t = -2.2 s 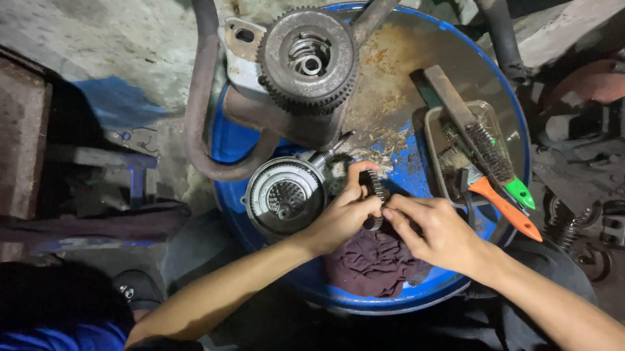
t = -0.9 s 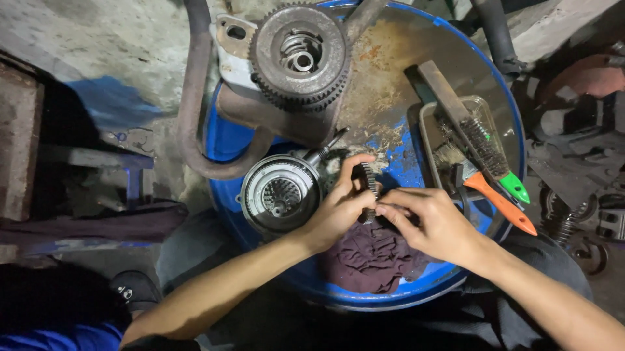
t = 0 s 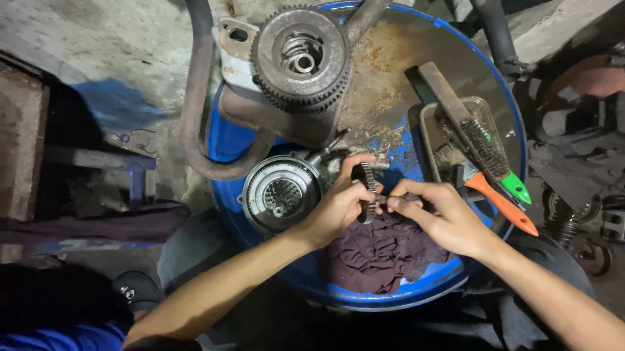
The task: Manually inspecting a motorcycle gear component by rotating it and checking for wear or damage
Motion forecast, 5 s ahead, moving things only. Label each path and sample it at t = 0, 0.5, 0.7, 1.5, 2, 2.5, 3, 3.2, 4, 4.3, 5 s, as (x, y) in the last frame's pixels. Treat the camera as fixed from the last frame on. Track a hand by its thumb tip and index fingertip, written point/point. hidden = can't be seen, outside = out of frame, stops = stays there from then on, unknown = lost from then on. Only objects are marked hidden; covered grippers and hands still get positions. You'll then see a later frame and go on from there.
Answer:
left hand: (374, 194)/(372, 160) (371, 204)/(376, 162) (378, 203)/(376, 157) (375, 204)/(374, 156) (376, 194)/(382, 153) (375, 198)/(380, 164) (376, 186)/(379, 161) (377, 190)/(383, 162) (376, 204)/(381, 161) (383, 205)/(385, 161) (384, 191)/(378, 159)
right hand: (392, 199)/(388, 212) (382, 206)/(381, 212) (390, 194)/(389, 211) (385, 205)/(385, 212) (389, 196)/(396, 211) (387, 196)/(392, 215) (401, 190)/(404, 207) (393, 201)/(391, 211) (390, 203)/(391, 206) (390, 206)/(392, 209) (394, 201)/(396, 206)

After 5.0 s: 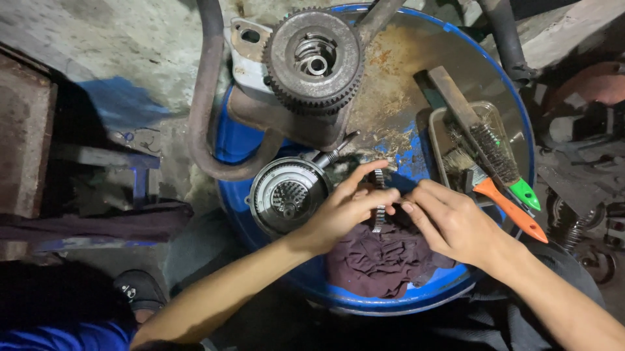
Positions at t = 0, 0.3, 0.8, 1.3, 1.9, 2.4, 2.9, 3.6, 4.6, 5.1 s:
small dark piece of sandpaper: (399, 201) hidden hidden hidden (389, 193) hidden hidden (383, 209) (393, 209) (399, 209)
left hand: (396, 195)/(389, 163) (389, 203)/(391, 162) (392, 204)/(398, 167) (398, 209)/(401, 176) (380, 187)/(387, 164) (381, 207)/(392, 162) (389, 208)/(395, 169) (385, 191)/(387, 166) (387, 210)/(397, 170) (390, 211)/(392, 171)
right hand: (405, 205)/(406, 210) (396, 213)/(402, 216) (405, 207)/(408, 210) (404, 209)/(408, 214) (407, 201)/(393, 188) (393, 208)/(388, 206) (399, 211)/(403, 208) (396, 214)/(396, 209) (399, 219)/(401, 220) (397, 221)/(405, 221)

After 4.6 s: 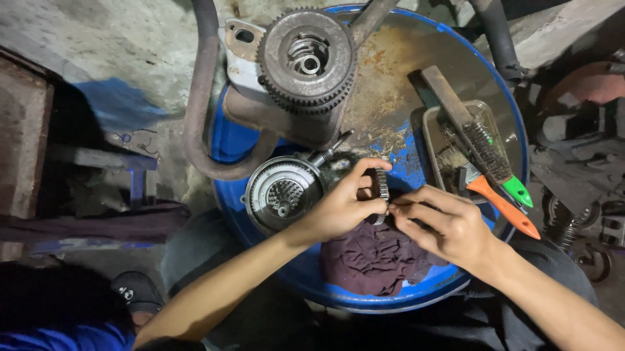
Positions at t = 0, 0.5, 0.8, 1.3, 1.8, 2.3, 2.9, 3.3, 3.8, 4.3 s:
small dark piece of sandpaper: (386, 205) (392, 205) (385, 201) hidden hidden hidden (382, 208) (387, 209) (393, 210) (399, 212)
left hand: (381, 207)/(390, 167) (384, 207)/(386, 168) (374, 193)/(382, 167) (379, 213)/(391, 168) (380, 209)/(390, 161) (391, 209)/(394, 162) (394, 192)/(387, 165) (379, 201)/(383, 160) (375, 203)/(386, 157) (377, 212)/(385, 169)
right hand: (392, 214)/(394, 216) (390, 217)/(398, 217) (397, 203)/(400, 204) (388, 213)/(390, 217) (391, 216)/(394, 217) (394, 217)/(406, 217) (394, 212)/(401, 208) (385, 217)/(385, 215) (384, 208)/(389, 214) (378, 214)/(385, 224)

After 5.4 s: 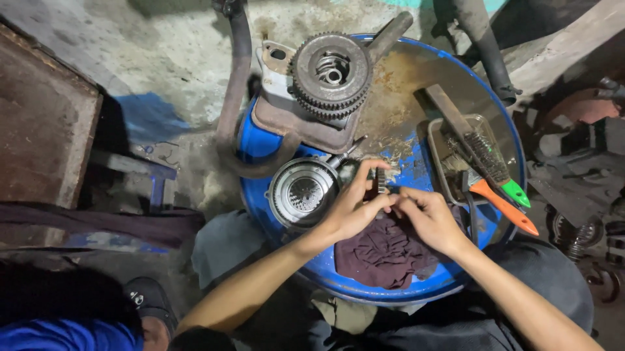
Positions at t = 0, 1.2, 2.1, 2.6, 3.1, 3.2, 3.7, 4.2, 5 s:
small toothed metal gear: (380, 190) (389, 190) stops
left hand: (393, 199)/(389, 170) (390, 191)/(409, 157) (390, 186)/(404, 159) (384, 191)/(401, 163) (391, 194)/(404, 162) (388, 193)/(403, 164) (394, 182)/(409, 153) (396, 186)/(409, 155) (397, 196)/(402, 171)
right hand: (395, 197)/(401, 217) (397, 196)/(399, 211) (405, 193)/(400, 204) (396, 199)/(394, 199) (400, 198)/(401, 192) (399, 197)/(399, 191) (399, 197)/(396, 197) (399, 198)/(397, 199) (401, 207)/(404, 195)

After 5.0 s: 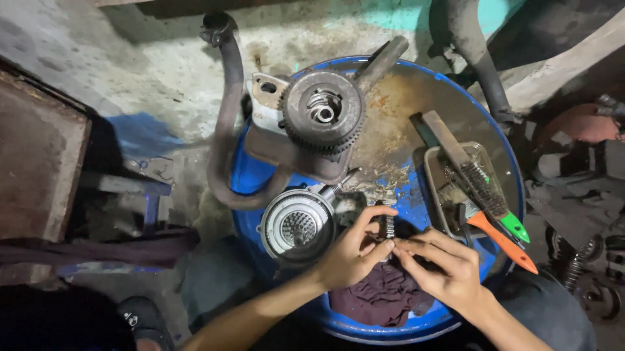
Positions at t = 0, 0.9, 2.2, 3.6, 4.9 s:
small dark piece of sandpaper: hidden (394, 232) (382, 241) (397, 232) (416, 243)
left hand: (392, 242)/(398, 215) (377, 231)/(390, 209) (385, 252)/(395, 207) (384, 234)/(390, 203) (393, 240)/(401, 211)
right hand: (396, 255)/(399, 243) (406, 240)/(406, 232) (396, 247)/(394, 240) (407, 237)/(402, 241) (398, 246)/(395, 245)

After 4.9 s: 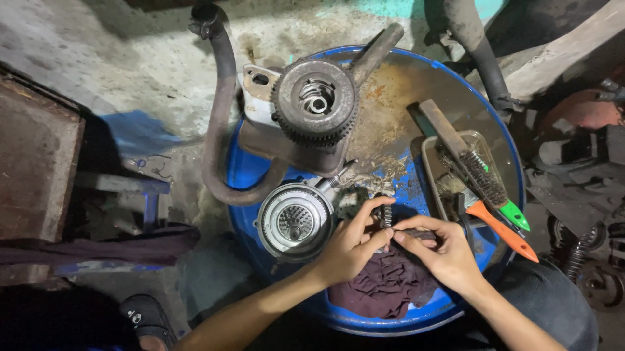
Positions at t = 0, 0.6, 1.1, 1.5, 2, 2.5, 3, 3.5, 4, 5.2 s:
small toothed metal gear: (385, 224) (387, 229) (387, 229) (387, 229) (385, 231) (381, 231) (376, 231) (369, 228) (372, 234) (379, 237)
small dark piece of sandpaper: (414, 234) hidden hidden hidden hidden hidden (401, 242) (390, 218) (390, 220) hidden
left hand: (390, 231)/(397, 202) (384, 227)/(399, 206) (383, 227)/(398, 206) (383, 231)/(399, 208) (384, 229)/(395, 209) (381, 229)/(388, 210) (378, 237)/(383, 218) (376, 216)/(372, 209) (367, 210)/(380, 188) (379, 233)/(394, 206)
right hand: (396, 237)/(392, 237) (386, 241)/(386, 233) (392, 234)/(391, 228) (392, 239)/(391, 232) (391, 238)/(397, 231) (386, 240)/(387, 242) (386, 242)/(387, 239) (404, 221)/(402, 230) (402, 222)/(399, 234) (378, 250)/(380, 240)

